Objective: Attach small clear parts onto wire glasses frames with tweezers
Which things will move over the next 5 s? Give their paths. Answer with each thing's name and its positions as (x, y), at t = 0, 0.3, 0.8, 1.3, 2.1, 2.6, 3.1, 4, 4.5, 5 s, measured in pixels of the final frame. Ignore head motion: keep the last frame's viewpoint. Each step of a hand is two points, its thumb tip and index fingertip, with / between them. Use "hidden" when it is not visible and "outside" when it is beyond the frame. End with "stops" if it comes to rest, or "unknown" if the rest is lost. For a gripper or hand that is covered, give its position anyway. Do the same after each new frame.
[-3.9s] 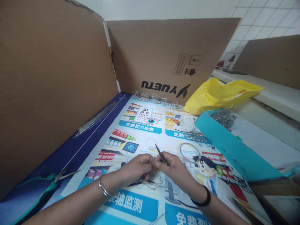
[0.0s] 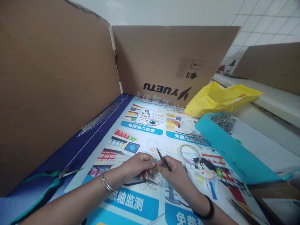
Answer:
black and yellow needle-nose pliers: (164, 161) (162, 161) (165, 165) (167, 168) (167, 168) (166, 169) (165, 169) (165, 166) (165, 168) (165, 171)
thin wire glasses frame: (153, 171) (153, 172) (153, 162) (154, 163) (155, 165) (155, 166) (155, 166) (154, 165) (154, 165) (153, 170)
left hand: (158, 161)/(155, 169) (157, 163)/(154, 169) (154, 161)/(151, 166) (153, 157)/(154, 163) (155, 160)/(157, 164) (156, 161)/(157, 167) (155, 162)/(157, 168) (157, 163)/(154, 166) (156, 162)/(156, 164) (155, 166)/(152, 170)
right hand: (160, 167)/(159, 168) (159, 167)/(159, 168) (164, 170)/(165, 175) (170, 171)/(169, 174) (171, 170)/(169, 172) (171, 172)/(170, 173) (170, 172)/(169, 174) (170, 170)/(169, 172) (169, 170)/(168, 173) (168, 174)/(166, 175)

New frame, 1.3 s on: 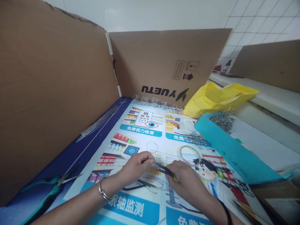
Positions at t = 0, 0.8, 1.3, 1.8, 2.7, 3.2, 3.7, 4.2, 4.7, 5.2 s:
black and yellow needle-nose pliers: (167, 171) (166, 170) (166, 172) (165, 172) (165, 169) (165, 170) (165, 174) (165, 177) (164, 180) (163, 181)
thin wire glasses frame: (153, 166) (154, 168) (155, 169) (154, 169) (153, 168) (153, 168) (152, 174) (152, 179) (150, 183) (150, 184)
left hand: (152, 160)/(153, 166) (155, 163)/(156, 167) (155, 164)/(156, 170) (154, 165)/(156, 171) (156, 166)/(153, 169) (155, 165)/(156, 167) (155, 169)/(152, 173) (154, 178)/(153, 178) (152, 182)/(153, 182) (151, 183)/(153, 184)
right hand: (169, 174)/(169, 177) (170, 172)/(168, 174) (171, 174)/(169, 176) (170, 175)/(169, 177) (169, 172)/(169, 174) (169, 173)/(168, 176) (168, 177)/(166, 177) (168, 179)/(165, 180) (165, 181)/(163, 183) (163, 182)/(160, 184)

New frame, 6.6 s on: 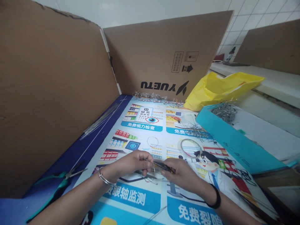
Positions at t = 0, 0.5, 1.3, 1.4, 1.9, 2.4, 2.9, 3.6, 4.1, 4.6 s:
black and yellow needle-nose pliers: (165, 167) (164, 169) (162, 163) (160, 161) (157, 156) (154, 156) (162, 149) (160, 149) (162, 155) (164, 153)
thin wire glasses frame: (152, 168) (151, 171) (131, 141) (130, 141) (132, 143) (132, 145) (143, 156) (144, 157) (146, 160) (147, 159)
left hand: (154, 165)/(152, 166) (152, 169)/(151, 170) (132, 132)/(132, 136) (131, 131)/(130, 137) (133, 134)/(133, 140) (132, 136)/(133, 141) (145, 148)/(145, 155) (148, 154)/(144, 159) (148, 160)/(145, 163) (147, 152)/(147, 161)
right hand: (163, 171)/(166, 175) (165, 173)/(165, 176) (162, 165)/(162, 165) (162, 162)/(161, 161) (159, 156)/(161, 157) (162, 159)/(159, 160) (169, 152)/(169, 155) (168, 152)/(164, 146) (161, 159)/(166, 163) (163, 155)/(163, 156)

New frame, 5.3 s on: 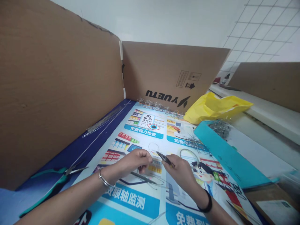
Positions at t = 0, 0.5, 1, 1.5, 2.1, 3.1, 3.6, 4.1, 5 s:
black and yellow needle-nose pliers: (166, 159) (166, 160) (163, 166) (163, 168) (163, 169) (161, 170) stops
thin wire glasses frame: (152, 162) (151, 163) (152, 164) (153, 169) (153, 171) (151, 172) (150, 172) (151, 171) (151, 173)
left hand: (153, 160)/(150, 164) (152, 159)/(150, 163) (150, 161)/(150, 164) (152, 167)/(150, 169) (152, 170)/(150, 171) (152, 170)/(149, 172) (150, 170)/(149, 172) stops
right hand: (165, 161)/(166, 165) (164, 161)/(164, 163) (164, 170)/(161, 165) (165, 168)/(161, 163) (165, 169)/(161, 165) (165, 171)/(162, 168) (165, 172)/(164, 173) (163, 174)/(163, 177) (165, 173)/(163, 173)

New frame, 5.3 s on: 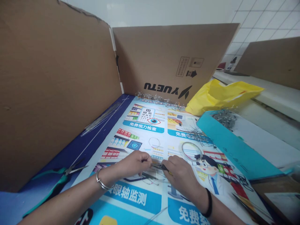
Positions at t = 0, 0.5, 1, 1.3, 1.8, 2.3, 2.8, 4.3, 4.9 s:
black and yellow needle-nose pliers: (163, 167) (162, 167) (162, 167) (164, 165) (163, 166) (163, 167) (163, 168) (163, 163) (165, 161)
thin wire glasses frame: (152, 169) (151, 168) (152, 166) (153, 163) (153, 164) (152, 169) (152, 169) (151, 158) (152, 156)
left hand: (149, 165)/(148, 169) (151, 166)/(149, 169) (154, 164)/(149, 167) (153, 161)/(152, 164) (150, 162)/(149, 166) (150, 166)/(149, 170) (150, 168)/(149, 171) (150, 155)/(148, 158) (151, 156)/(150, 160)
right hand: (166, 167)/(165, 169) (166, 168)/(166, 170) (165, 169)/(165, 171) (165, 167)/(164, 169) (163, 167)/(162, 167) (166, 168)/(163, 168) (165, 170)/(165, 171) (157, 166)/(161, 166) (161, 162)/(164, 162)

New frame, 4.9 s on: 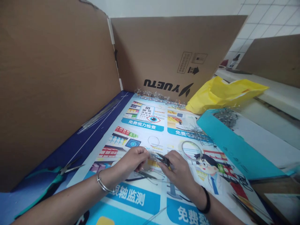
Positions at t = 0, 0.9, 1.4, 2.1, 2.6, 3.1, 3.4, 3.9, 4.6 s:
black and yellow needle-nose pliers: (165, 161) (168, 158) (168, 154) (163, 158) (167, 169) (168, 168) (167, 167) stops
thin wire glasses frame: (151, 156) (155, 164) (157, 164) (151, 165) (152, 164) (154, 162) (154, 163) stops
left hand: (150, 155)/(149, 159) (156, 160)/(151, 164) (158, 162)/(154, 164) (156, 156)/(151, 163) (153, 153)/(152, 159) (153, 153)/(152, 157) (154, 155)/(153, 158) (154, 156)/(153, 160) (154, 157)/(154, 161)
right hand: (161, 161)/(164, 162) (163, 163)/(163, 166) (162, 160)/(164, 162) (158, 162)/(159, 165) (168, 172)/(167, 173) (168, 171)/(166, 173) (167, 170)/(165, 169) (167, 170)/(165, 169) (165, 172)/(165, 174)

